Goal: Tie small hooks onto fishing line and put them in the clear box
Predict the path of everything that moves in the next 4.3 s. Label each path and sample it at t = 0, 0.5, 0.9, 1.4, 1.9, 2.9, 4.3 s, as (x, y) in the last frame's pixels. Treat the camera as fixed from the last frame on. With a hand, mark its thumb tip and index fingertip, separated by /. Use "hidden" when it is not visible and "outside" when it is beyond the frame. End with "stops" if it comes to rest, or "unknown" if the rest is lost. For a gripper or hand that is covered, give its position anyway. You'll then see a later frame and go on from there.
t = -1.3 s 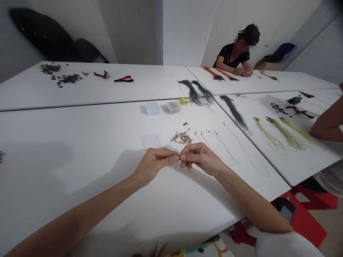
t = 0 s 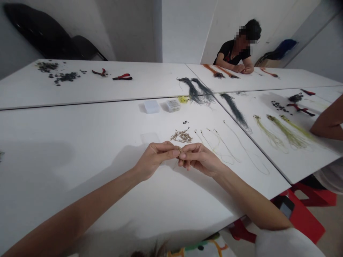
left hand: (180, 152)/(184, 157) (177, 149)/(180, 147) (184, 150)/(188, 155) (184, 152)/(184, 159) (182, 151)/(187, 158) (183, 149)/(185, 156) (182, 159)/(183, 164)
right hand: (181, 157)/(180, 158) (182, 149)/(182, 151) (185, 144)/(183, 148) (185, 145)/(185, 148) (185, 145)/(185, 149) (184, 146)/(183, 148) (187, 144)/(186, 145)

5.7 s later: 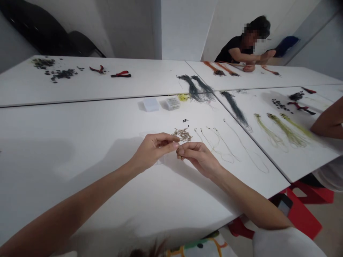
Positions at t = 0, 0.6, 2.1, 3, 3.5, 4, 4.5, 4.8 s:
fishing line rig with hook and brass connector: (178, 148) (180, 146) (174, 154) (174, 159) (171, 152) stops
left hand: (179, 144)/(180, 142) (181, 149)/(183, 151) (170, 156)/(178, 149) (174, 161)/(177, 169) (170, 154)/(172, 159) stops
right hand: (181, 153)/(181, 154) (182, 147)/(183, 147) (177, 159)/(176, 155) (176, 164)/(184, 160) (175, 161)/(173, 156) (178, 158)/(172, 160) (176, 160)/(173, 153) (174, 158)/(172, 159)

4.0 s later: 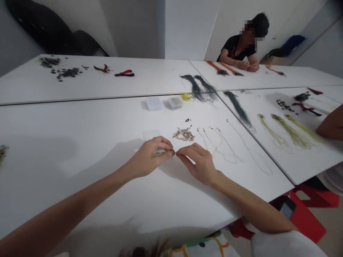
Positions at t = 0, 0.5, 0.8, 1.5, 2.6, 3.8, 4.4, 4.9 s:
fishing line rig with hook and brass connector: (175, 153) (174, 152) (173, 153) (172, 153) (158, 153) stops
open clear plastic box: (152, 137) (152, 137) (152, 137) (152, 137) (152, 137) (152, 137) (154, 147) (156, 147)
left hand: (174, 153)/(175, 158) (174, 153)/(175, 158) (173, 154)/(175, 159) (170, 158)/(169, 162) (159, 154)/(159, 161) (161, 155)/(156, 163) (157, 156)/(155, 162) (157, 155)/(150, 162)
right hand: (180, 157)/(174, 159) (178, 158)/(176, 152) (177, 157)/(174, 157) (180, 155)/(178, 158) (165, 156)/(161, 156) (165, 156)/(161, 160) stops

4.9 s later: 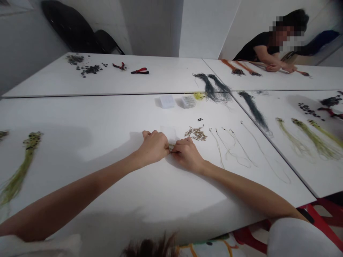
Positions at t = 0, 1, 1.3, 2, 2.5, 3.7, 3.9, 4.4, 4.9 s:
left hand: (169, 150)/(163, 156) (170, 151)/(167, 152) (170, 152)/(168, 152) (169, 153)/(163, 150) (167, 153)/(164, 151) (168, 147)/(161, 151) (167, 143)/(160, 147) stops
right hand: (177, 153)/(174, 157) (177, 153)/(173, 154) (176, 153)/(173, 155) (173, 155)/(181, 158) (174, 155)/(180, 157) (212, 128)/(212, 129) (224, 123)/(224, 125) (231, 124)/(230, 124) (223, 128)/(223, 129)

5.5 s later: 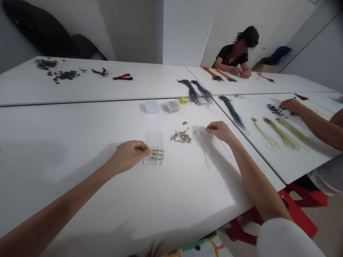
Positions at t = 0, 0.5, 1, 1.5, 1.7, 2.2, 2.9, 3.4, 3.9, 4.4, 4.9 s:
thin fishing line with small hook: (204, 148) (202, 146) (199, 145) (172, 150) (174, 149) (198, 137) (195, 140) (195, 138) (194, 137) (192, 137) (186, 140)
small brass connector: hidden hidden hidden hidden hidden hidden hidden hidden hidden (175, 141) (183, 137)
left hand: (150, 151)/(148, 154) (150, 151)/(148, 154) (143, 143)/(143, 145) (169, 150)/(170, 153) (173, 147)/(173, 153) (176, 139)/(176, 142) (172, 138)/(173, 143) (171, 138)/(173, 141) (175, 139)/(174, 146) (178, 136)/(177, 141) (183, 137)/(187, 138)
right hand: (207, 130)/(207, 132) (196, 133)/(195, 134) (196, 129)/(196, 132) (175, 151)/(176, 153) (178, 152)/(177, 153) (204, 131)/(205, 130) (199, 137)/(200, 135) (198, 136)/(198, 135) (197, 136)/(197, 136) (195, 137)/(195, 137) (188, 144)/(187, 144)

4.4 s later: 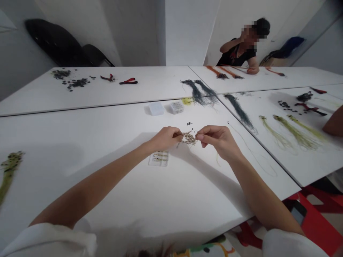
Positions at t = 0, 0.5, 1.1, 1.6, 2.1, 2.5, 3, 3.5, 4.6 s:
thin fishing line with small hook: (196, 138) (190, 140) (189, 140) (190, 142) (187, 142) (184, 142) (184, 142) (185, 147) (185, 143)
small brass connector: (180, 141) (186, 138) (185, 136) (187, 140) (186, 140) (182, 138) (180, 139) (183, 144) (180, 141)
left hand: (182, 137)/(182, 142) (187, 137)/(191, 138) (185, 135)/(186, 141) (184, 148)/(192, 148) (184, 143)/(187, 147) (182, 139)/(184, 142) (181, 138)/(181, 143) (184, 147)/(186, 148) (179, 142)/(180, 147)
right hand: (199, 137)/(199, 138) (192, 144)/(191, 144) (190, 143)/(189, 144) (191, 142)/(191, 144) (188, 143)/(188, 147) (187, 143)/(187, 144) (188, 145)/(189, 146) (186, 149)/(188, 150) (188, 145)/(190, 149)

